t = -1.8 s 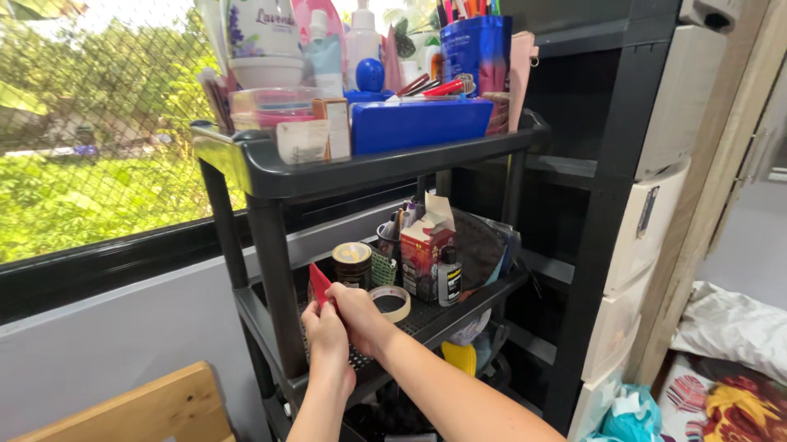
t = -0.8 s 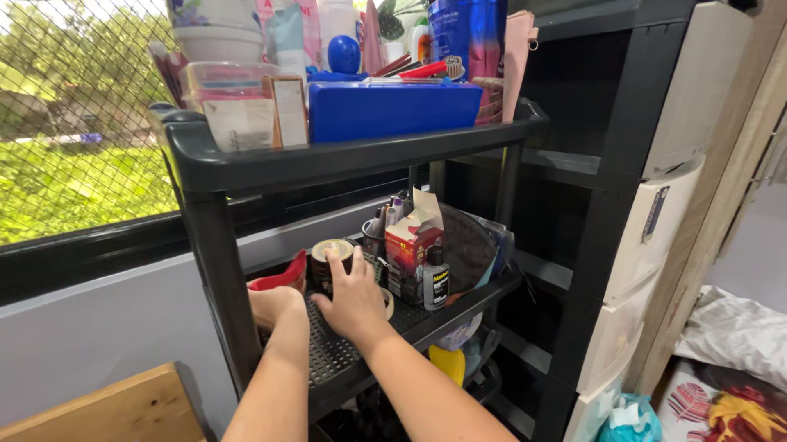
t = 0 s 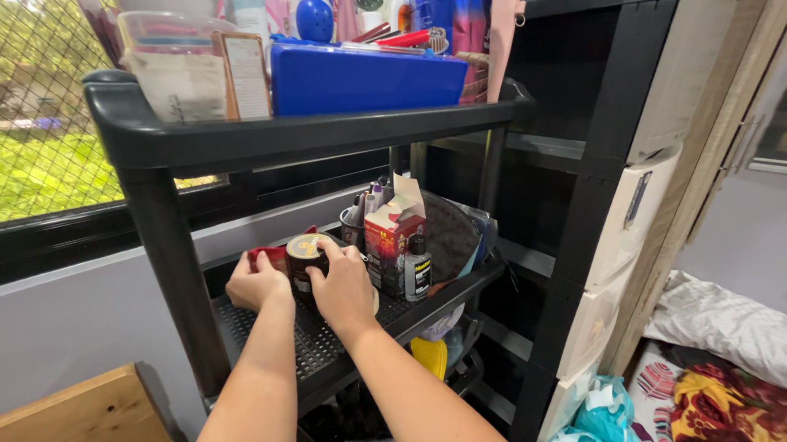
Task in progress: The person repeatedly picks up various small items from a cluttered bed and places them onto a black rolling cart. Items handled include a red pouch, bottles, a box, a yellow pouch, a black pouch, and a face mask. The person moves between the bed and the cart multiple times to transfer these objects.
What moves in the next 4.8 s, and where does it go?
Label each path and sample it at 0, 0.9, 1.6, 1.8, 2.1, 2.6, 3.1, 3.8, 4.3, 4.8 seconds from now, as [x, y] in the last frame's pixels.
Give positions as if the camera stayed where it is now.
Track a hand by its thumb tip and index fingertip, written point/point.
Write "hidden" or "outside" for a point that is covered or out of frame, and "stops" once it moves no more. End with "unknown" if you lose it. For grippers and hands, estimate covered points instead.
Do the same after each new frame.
dark jar with pale lid: [306, 265] [326, 258] stops
left hand: [262, 254]/[255, 250] [311, 232]/[302, 205] [563, 344]/[554, 294] [635, 399]/[622, 347] outside/[723, 434] outside outside outside outside outside
right hand: [309, 270]/[321, 241] [347, 283]/[353, 237] [588, 352]/[602, 301] [666, 402]/[674, 357] outside outside outside outside outside outside

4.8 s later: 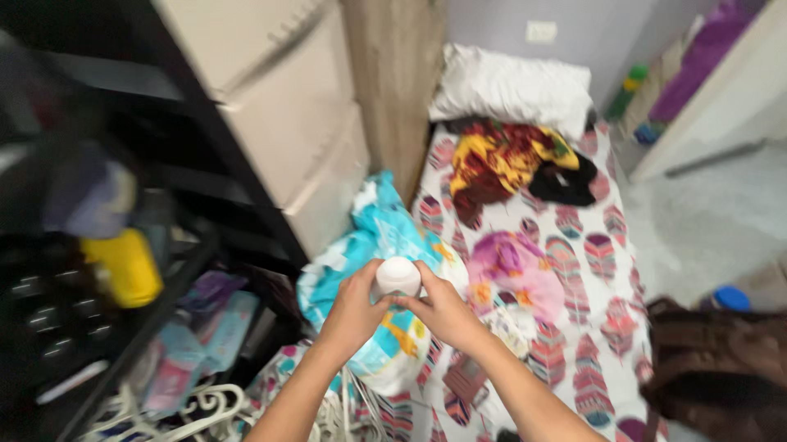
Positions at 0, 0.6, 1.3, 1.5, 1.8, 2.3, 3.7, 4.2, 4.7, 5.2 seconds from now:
white baby lotion bottle: [397, 277] outside outside outside outside outside hidden hidden hidden hidden
maroon card wallet: [465, 378] [465, 378] [465, 378] [465, 378] [465, 378] [465, 378] [465, 378] [465, 378] [465, 378] [465, 362]
left hand: [396, 297]/[390, 269] outside outside outside outside outside [305, 244]/[291, 210] [437, 286]/[431, 261] [464, 360]/[452, 334] [477, 383]/[456, 339]
right hand: [402, 298]/[402, 272] outside outside outside outside outside [346, 258]/[352, 193] [492, 271]/[516, 233] [524, 280]/[551, 255] [533, 289]/[554, 270]

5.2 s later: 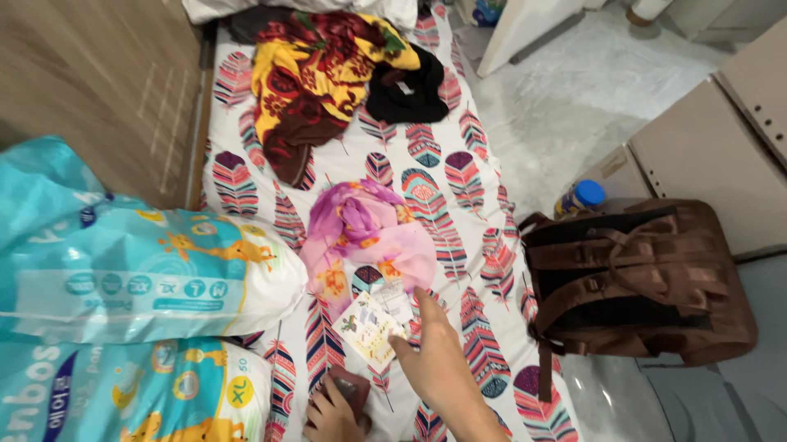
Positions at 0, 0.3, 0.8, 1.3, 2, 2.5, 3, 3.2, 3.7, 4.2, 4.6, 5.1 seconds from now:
maroon card wallet: [348, 390] [341, 370] [284, 397] outside hidden hidden hidden hidden hidden hidden hidden hidden
left hand: [365, 426]/[324, 379] [367, 390]/[322, 369] [314, 389]/[254, 377] outside unknown
right hand: [394, 339]/[421, 285] [397, 336]/[419, 289] [317, 427]/[317, 404] outside unknown

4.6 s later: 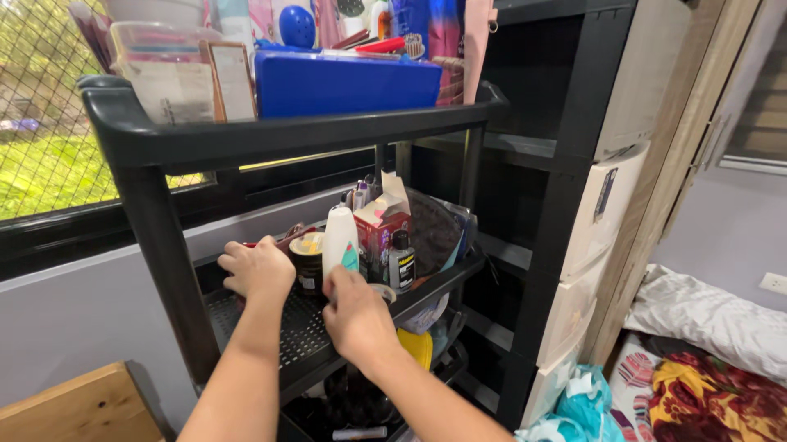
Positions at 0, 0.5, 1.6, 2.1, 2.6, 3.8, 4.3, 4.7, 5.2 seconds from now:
red patterned pouch: [247, 247] hidden [246, 247] [242, 254] [244, 254] [249, 264] [249, 264] [249, 264] hidden
white baby lotion bottle: [341, 246] [350, 260] stops
roll of masking tape: [384, 293] [384, 293] [361, 296] [373, 289] [381, 296] [316, 310] [302, 340] stops
maroon card wallet: [293, 238] [280, 238] [286, 234] [292, 237] [297, 238] [255, 264] [255, 264] hidden hidden
left hand: [276, 255]/[270, 249] [249, 238]/[221, 251] [271, 237]/[267, 241] [280, 245]/[284, 244] [283, 249]/[257, 241] [343, 209]/[322, 196] [339, 201]/[321, 197] [363, 230]/[346, 202] [576, 378]/[565, 339]
right hand: [330, 307]/[332, 288] [303, 248]/[312, 229] [346, 286]/[346, 287] [355, 273]/[382, 283] [382, 291]/[396, 289] [337, 317]/[339, 312] [348, 308]/[334, 298] [474, 305]/[468, 251] [686, 403]/[691, 342]

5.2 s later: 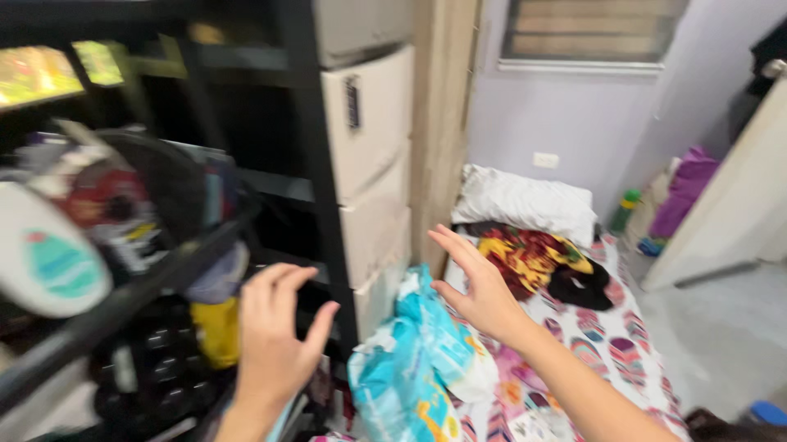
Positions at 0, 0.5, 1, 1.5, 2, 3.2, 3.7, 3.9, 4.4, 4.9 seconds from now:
sticker sheets: [536, 424] [536, 424] [536, 424] [534, 424] [530, 419] [468, 373] [423, 392] [445, 411] [416, 369] [363, 292]
left hand: [330, 306]/[308, 272] [506, 367]/[495, 337] [535, 424]/[527, 394] [507, 435]/[503, 408] outside/[486, 423] [460, 358]/[454, 344] [412, 370]/[403, 360] [426, 383]/[426, 376] [410, 356]/[405, 345] [355, 291]/[344, 283]
right hand: [436, 288]/[434, 234] [561, 342]/[572, 309] [579, 436]/[593, 415] [545, 437]/[546, 421] [544, 436]/[541, 423] [504, 401]/[506, 370] [522, 390]/[526, 348] [481, 408]/[477, 371] [430, 354]/[434, 336] [374, 293]/[370, 278]

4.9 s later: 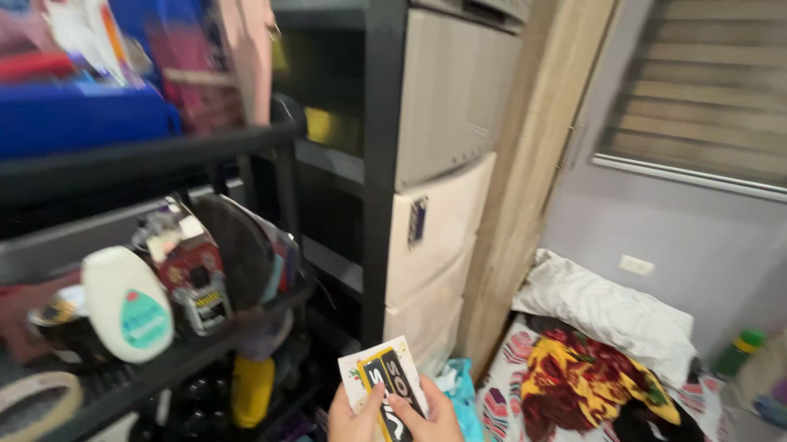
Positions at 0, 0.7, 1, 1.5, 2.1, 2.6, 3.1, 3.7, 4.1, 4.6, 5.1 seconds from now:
sticker sheets: [385, 388] [308, 242] [296, 197] [265, 191] [267, 215] hidden hidden hidden hidden hidden hidden
left hand: [378, 385]/[370, 370] [254, 269]/[268, 256] [257, 257]/[271, 245] [265, 266]/[274, 239] [266, 284]/[268, 273] [253, 286]/[256, 282] [246, 246]/[253, 258] [252, 261]/[254, 262] [255, 267]/[257, 272] [258, 250]/[256, 260] [269, 256]/[266, 263]
right hand: [393, 399]/[394, 379] [327, 257]/[336, 242] [320, 235]/[321, 203] [281, 218]/[286, 200] [278, 239]/[285, 218] [272, 271]/[267, 267] [255, 252]/[256, 238] [257, 251]/[263, 248] [262, 254]/[261, 240] [258, 249]/[260, 250] [283, 254]/[274, 230]

